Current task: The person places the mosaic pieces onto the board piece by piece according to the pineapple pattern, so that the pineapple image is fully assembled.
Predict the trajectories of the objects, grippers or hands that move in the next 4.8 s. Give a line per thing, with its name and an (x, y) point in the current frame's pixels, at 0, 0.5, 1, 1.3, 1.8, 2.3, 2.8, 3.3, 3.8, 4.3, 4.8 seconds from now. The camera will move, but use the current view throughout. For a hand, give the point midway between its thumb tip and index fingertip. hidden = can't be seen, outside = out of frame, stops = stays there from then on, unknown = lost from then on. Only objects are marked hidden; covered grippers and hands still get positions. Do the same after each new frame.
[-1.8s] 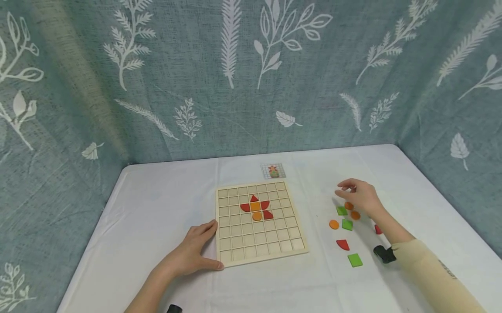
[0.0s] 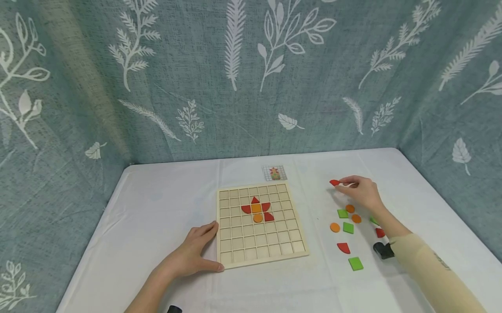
red quarter-circle tile: (334, 183) (302, 186) (272, 197) (260, 207) (248, 219) stops
right hand: (326, 184) (293, 188) (265, 197) (252, 207) (241, 216) (240, 217) (240, 217) (254, 212) (294, 206) (319, 209) (329, 218)

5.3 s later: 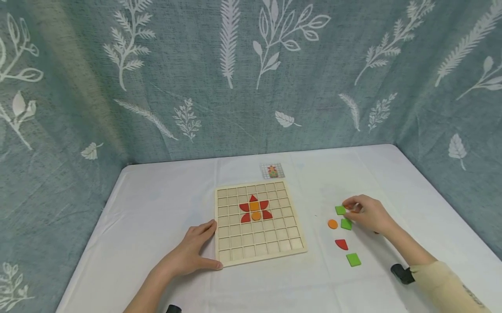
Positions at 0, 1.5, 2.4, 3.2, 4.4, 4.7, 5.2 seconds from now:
green square tile: (340, 210) (286, 214) (257, 226) stops
right hand: (331, 208) (279, 214) (251, 224) (272, 218) (324, 217) (322, 223) (320, 223)

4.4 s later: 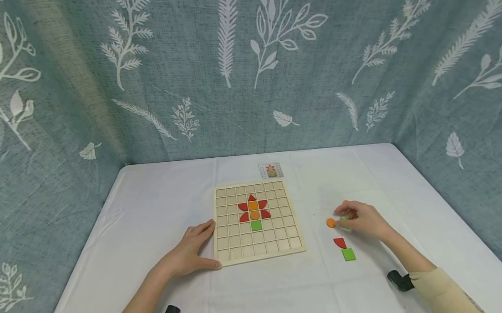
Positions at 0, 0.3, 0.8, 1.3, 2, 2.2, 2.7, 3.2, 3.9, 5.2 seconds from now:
orange round tile: (331, 223) (331, 223) (331, 222) (317, 222) (273, 223) (269, 222) stops
right hand: (323, 216) (320, 222) (319, 222) (307, 221) (264, 222) (260, 221) (257, 221) (269, 216) (323, 201) (329, 203)

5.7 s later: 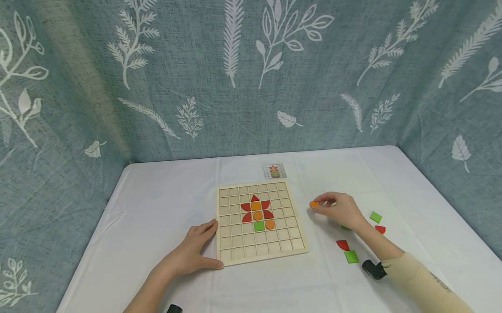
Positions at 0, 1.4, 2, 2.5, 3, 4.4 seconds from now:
orange round tile: (315, 204) (249, 227) stops
right hand: (302, 204) (239, 226) (237, 224) (264, 217) (299, 215) (338, 223)

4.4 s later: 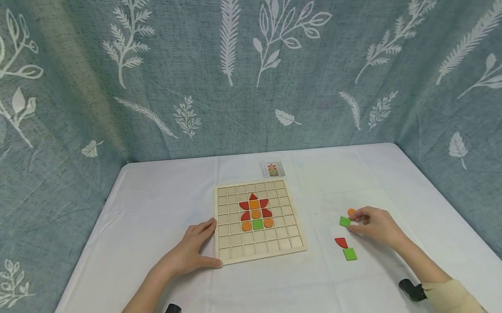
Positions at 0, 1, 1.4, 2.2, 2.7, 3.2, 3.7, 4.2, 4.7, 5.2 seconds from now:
green square tile: (345, 222) (292, 224) (273, 231) stops
orange round tile: (351, 212) (351, 212) (351, 212) (351, 212) (351, 212) (351, 212) (353, 212) (353, 212) (321, 214) (282, 223)
right hand: (337, 221) (284, 223) (267, 229) (266, 230) (304, 212) (337, 208) (339, 211) (338, 212) (308, 213) (271, 223)

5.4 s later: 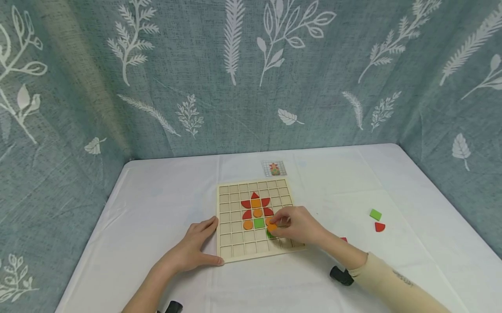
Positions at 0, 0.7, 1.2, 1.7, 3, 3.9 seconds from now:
orange round tile: (272, 228) (261, 234) stops
green square tile: (376, 214) (376, 214) (376, 214) (376, 214) (376, 213) (339, 210)
right hand: (260, 227) (250, 233) (272, 224) (304, 221) (366, 215) (328, 211)

